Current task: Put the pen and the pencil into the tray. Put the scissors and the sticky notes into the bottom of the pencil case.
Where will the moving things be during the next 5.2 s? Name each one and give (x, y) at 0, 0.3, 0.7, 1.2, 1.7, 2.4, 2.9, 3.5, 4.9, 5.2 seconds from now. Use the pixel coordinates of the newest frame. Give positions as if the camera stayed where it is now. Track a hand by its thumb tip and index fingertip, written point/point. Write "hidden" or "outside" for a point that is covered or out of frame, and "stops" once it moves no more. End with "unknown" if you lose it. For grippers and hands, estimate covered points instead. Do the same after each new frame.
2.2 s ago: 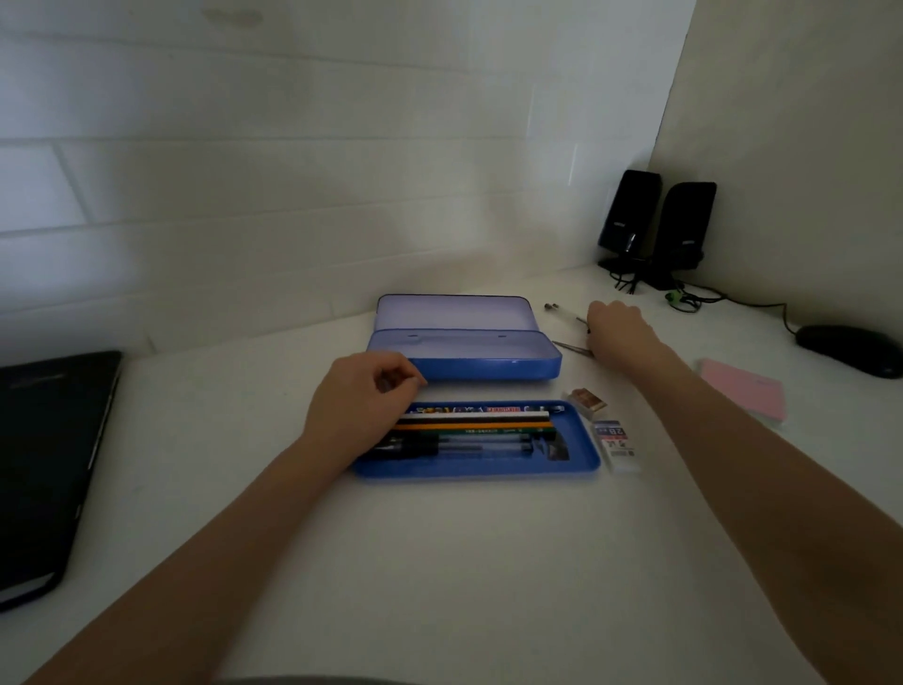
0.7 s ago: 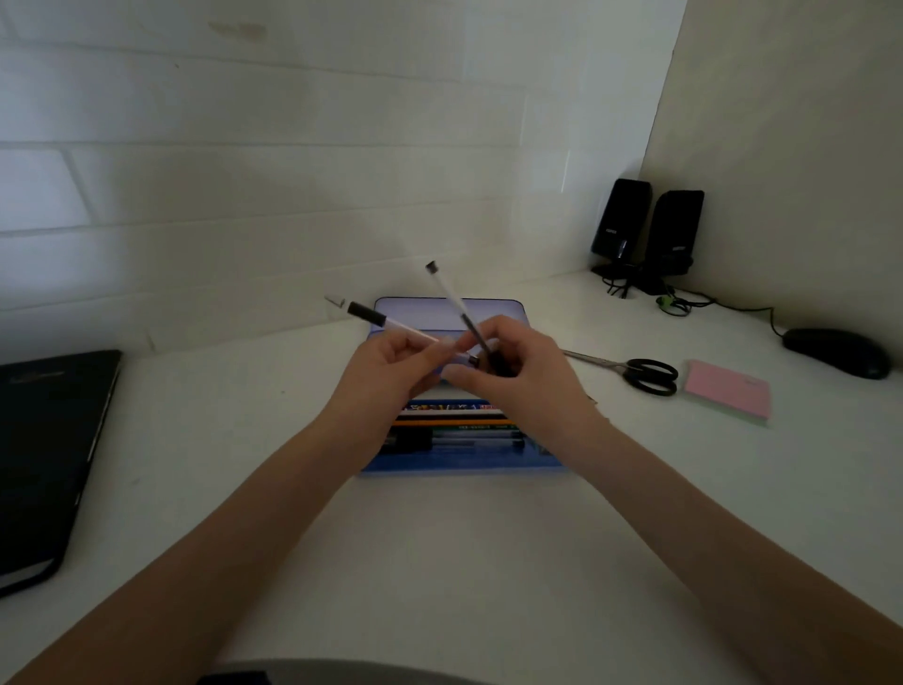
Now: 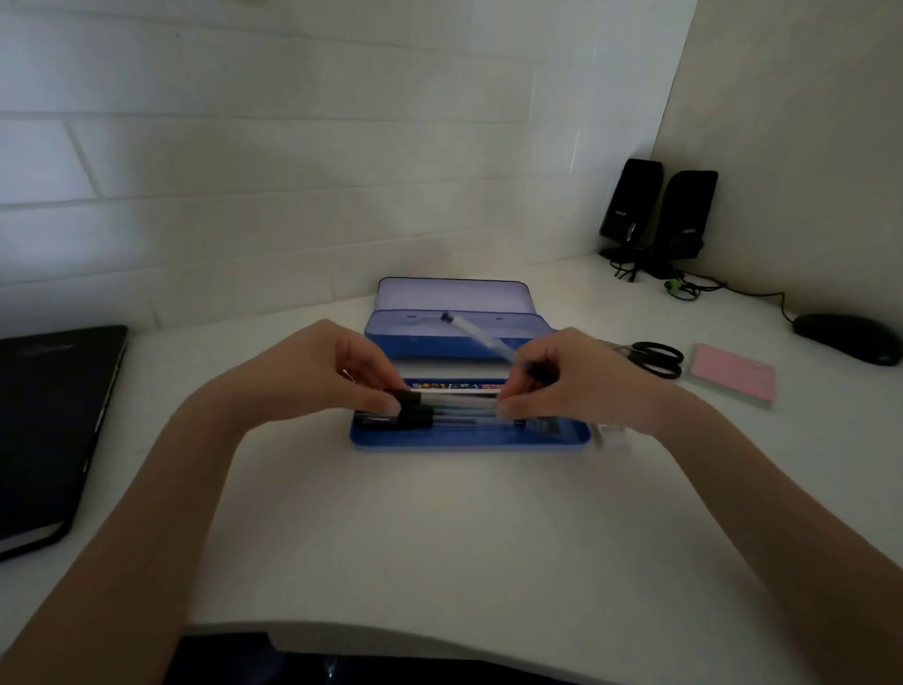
clear pen with black grip: (494, 343) (474, 381) (472, 379) (448, 366) (475, 332) (431, 379) (451, 435) (454, 436) hidden hidden
blue pencil tray: (470, 417) (470, 417) (470, 417) (470, 417) (470, 417) (470, 417) (470, 417) (470, 414) (307, 335) (304, 337)
blue hinged pencil case: (457, 321) (457, 321) (457, 321) (457, 321) (457, 321) (457, 321) (457, 321) (459, 321) (473, 323) (450, 341)
left hand: (402, 409)/(410, 392) (393, 439)/(400, 425) (383, 437)/(389, 417) (422, 368)/(442, 346) (427, 352)/(438, 362) (427, 371)/(441, 359) (418, 436)/(424, 430) (445, 473)/(456, 394) (329, 354)/(314, 341) (313, 371)/(303, 334)
right hand: (494, 409)/(505, 403) (491, 431)/(501, 428) (481, 431)/(504, 422) (477, 383)/(440, 353) (510, 319)/(509, 299) (475, 380)/(466, 379) (475, 434)/(477, 433) (546, 332)/(531, 323) (572, 328)/(570, 334) (542, 356)/(547, 360)

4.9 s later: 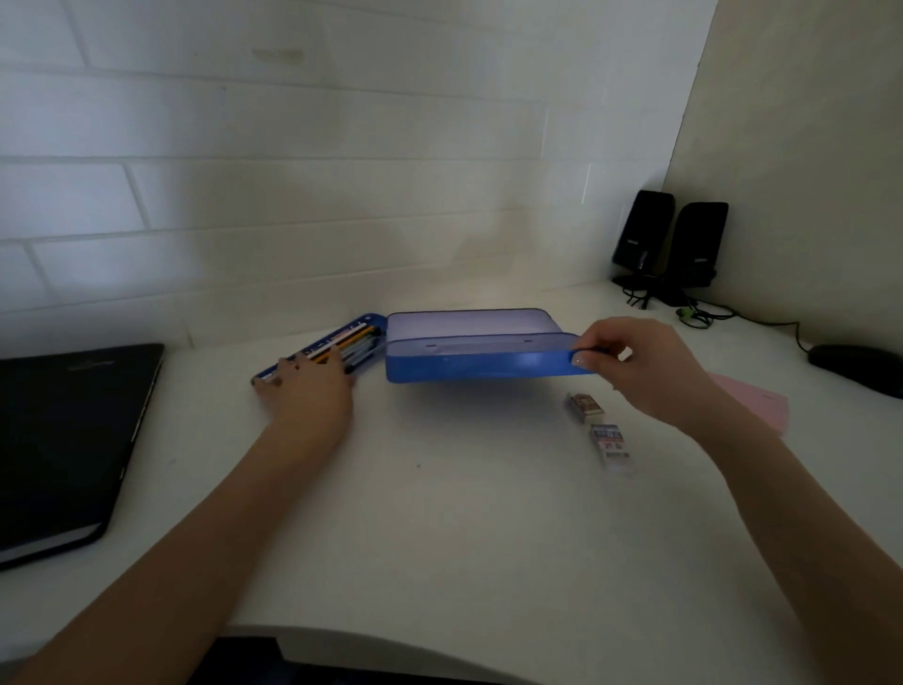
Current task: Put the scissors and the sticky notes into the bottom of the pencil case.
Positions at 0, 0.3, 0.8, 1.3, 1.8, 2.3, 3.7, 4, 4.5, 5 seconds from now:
blue hinged pencil case: (483, 347) (460, 364) (457, 376) (468, 377) (471, 381) (483, 385) (490, 390) stops
black-handled scissors: (631, 383) (631, 383) (631, 383) (631, 383) (631, 383) (638, 371) (507, 408) (517, 416) (490, 416) (490, 416)
pink sticky note pad: (751, 403) (751, 403) (751, 403) (751, 403) (751, 403) (751, 403) (751, 403) (751, 403) (740, 403) (730, 403)
left hand: (345, 375)/(332, 362) (330, 390)/(322, 355) (348, 352)/(324, 318) (447, 396)/(449, 346) (451, 406)/(460, 355) (470, 409)/(472, 360) (420, 353)/(434, 358) (431, 387)/(437, 362) (439, 397)/(446, 368) (437, 397)/(445, 375)
right hand: (577, 355)/(575, 360) (548, 381)/(552, 386) (529, 423)/(537, 430) (624, 358)/(627, 371) (648, 363)/(643, 353) (657, 381)/(658, 373) (542, 403)/(530, 397) (554, 408)/(542, 400) (680, 363)/(692, 339) (671, 385)/(689, 367)

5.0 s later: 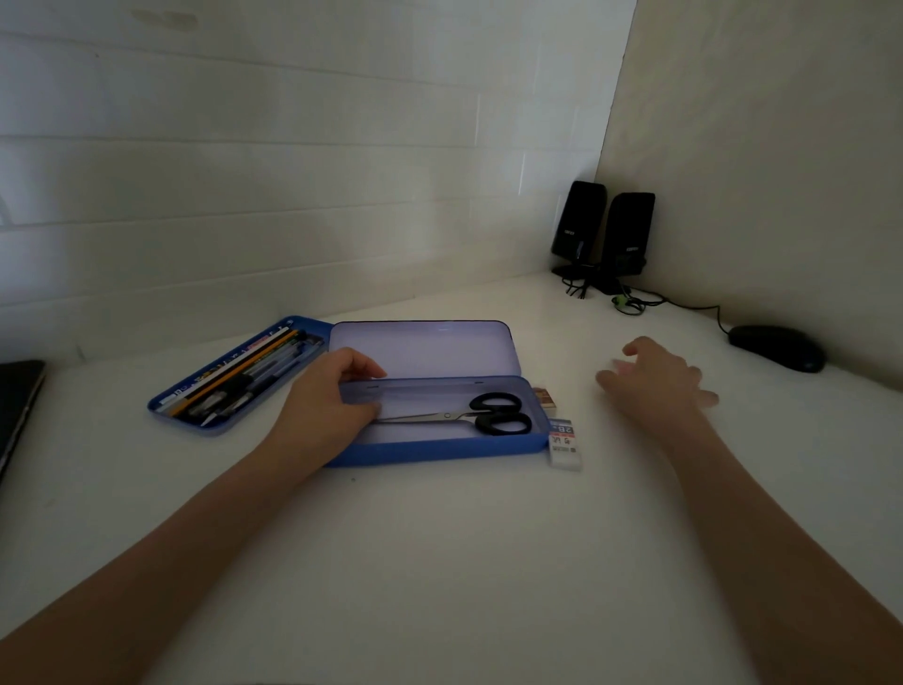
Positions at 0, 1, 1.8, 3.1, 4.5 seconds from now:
pink sticky note pad: (663, 388) (478, 402) (486, 412) stops
small brown eraser: (543, 400) (543, 400) (543, 400) (473, 354) (356, 399)
left hand: (374, 402)/(381, 378) (370, 400)/(384, 382) (367, 380)/(379, 377) (337, 380)/(363, 361) (344, 362)/(358, 356)
right hand: (609, 373)/(625, 354) (442, 393)/(476, 363) (543, 381)/(528, 335) (469, 361)/(460, 338) (550, 468)/(534, 412)

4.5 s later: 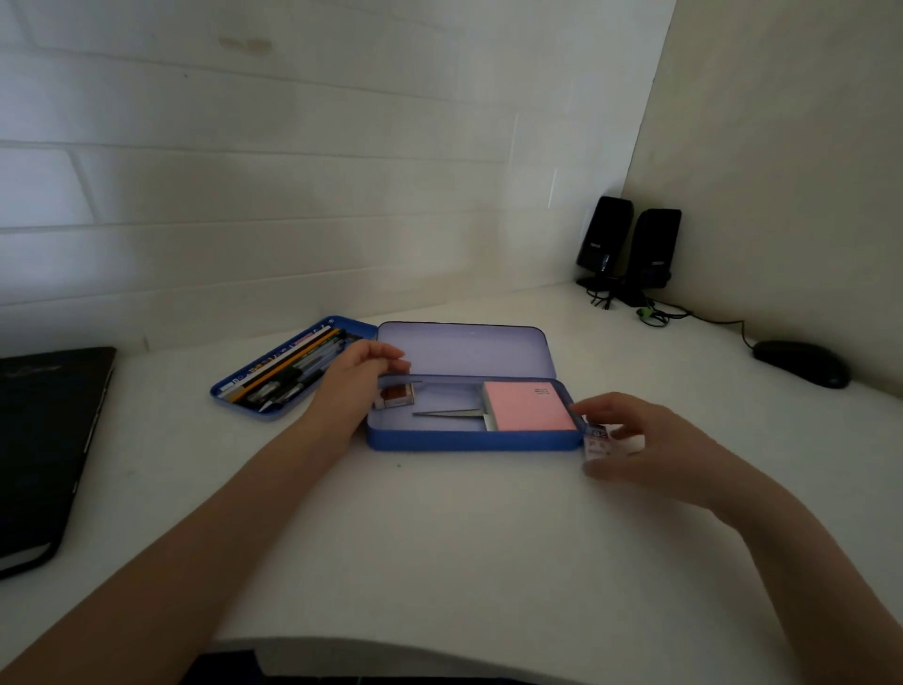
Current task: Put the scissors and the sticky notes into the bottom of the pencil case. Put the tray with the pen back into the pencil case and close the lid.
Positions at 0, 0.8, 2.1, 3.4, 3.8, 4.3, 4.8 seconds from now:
white pen with black grip: hidden hidden hidden hidden hidden (308, 332) (392, 342)
clear pen with black grip: hidden hidden hidden hidden hidden (317, 342) (398, 355)
blue pencil tray: (296, 367) (296, 367) (296, 367) (296, 367) (288, 359) (297, 334) (383, 342)
white eraser in printed sleeve: (597, 445) (405, 411) (382, 417) stops
left hand: (388, 359)/(401, 354) (382, 361)/(400, 357) (378, 360)/(393, 352) (335, 382)/(256, 316) (313, 377)/(241, 316) (322, 355)/(262, 304) (397, 381)/(361, 300)
right hand: (582, 465)/(567, 412) (386, 422)/(383, 393) (436, 377)/(411, 369) (554, 361)/(555, 346) (554, 366)/(554, 348) (573, 346)/(563, 326) (545, 321)/(529, 306)

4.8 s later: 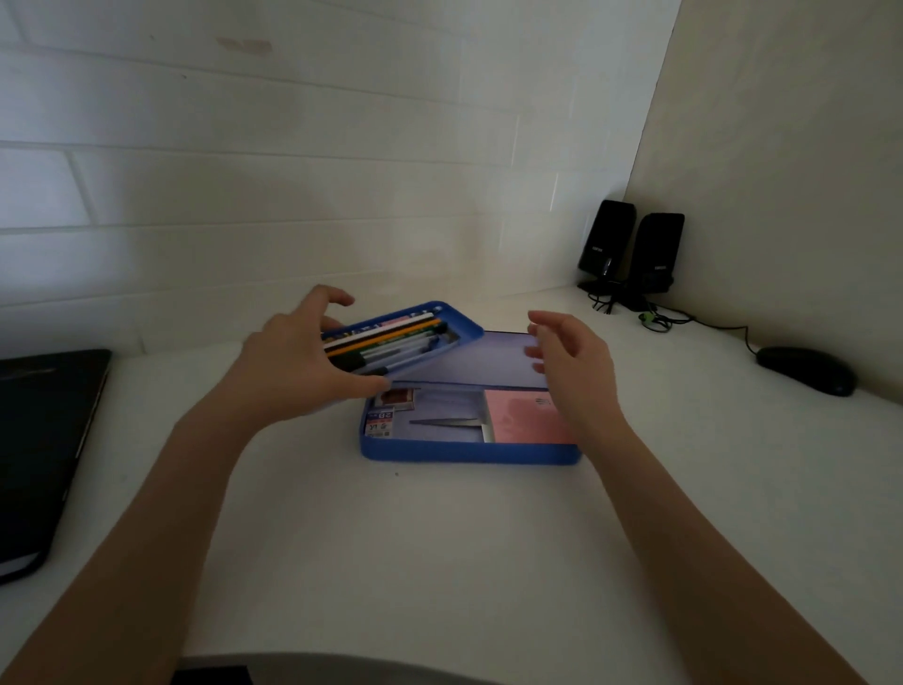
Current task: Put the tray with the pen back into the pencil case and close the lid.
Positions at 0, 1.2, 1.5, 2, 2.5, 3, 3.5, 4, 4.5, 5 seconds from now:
white pen with black grip: (391, 347) (463, 413) (452, 411) (451, 413) (450, 411) (449, 413) (450, 410) (512, 348) (565, 349) (599, 356)
clear pen with black grip: (397, 360) (465, 431) (452, 432) (452, 433) (454, 430) (455, 433) (455, 429) (503, 361) (554, 360) (586, 364)
blue pencil tray: (381, 347) (472, 411) (468, 410) (466, 410) (467, 410) (474, 409) (474, 407) (536, 347) (591, 349) (624, 361)
left hand: (395, 387)/(360, 304) (410, 455)/(420, 354) (408, 456)/(422, 360) (412, 454)/(423, 366) (414, 450)/(422, 370) (408, 453)/(420, 363) (416, 444)/(419, 364) (465, 385)/(439, 320) (537, 444)/(524, 376) (526, 428)/(507, 376)
right hand: (547, 326)/(530, 311) (515, 447)/(503, 371) (503, 441)/(496, 371) (498, 444)/(493, 370) (522, 388)/(496, 367) (545, 387)/(527, 358) (520, 442)/(517, 367) (570, 399)/(579, 336) (603, 396)/(632, 349) (609, 379)/(673, 372)

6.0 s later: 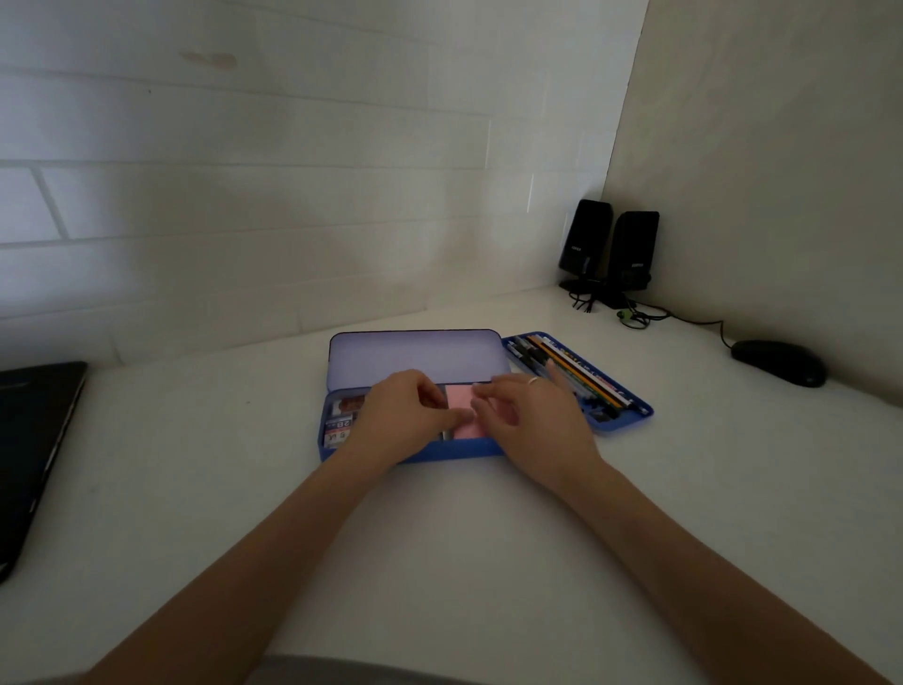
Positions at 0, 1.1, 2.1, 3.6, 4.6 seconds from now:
pink sticky note pad: (473, 411) (311, 367) (320, 380) (381, 408) (392, 426)
small brown eraser: (350, 405) hidden (479, 368) hidden (491, 409)
white eraser in printed sleeve: (337, 432) (337, 432) (337, 432) (497, 403) (498, 428)
left hand: (473, 410)/(445, 402) (276, 361)/(262, 332) (283, 378)/(278, 363) (355, 393)/(362, 351) (424, 438)/(438, 408)
right hand: (478, 395)/(474, 393) (374, 403)/(362, 404) (475, 376)/(480, 365) (504, 387)/(500, 390) (466, 385)/(471, 383)

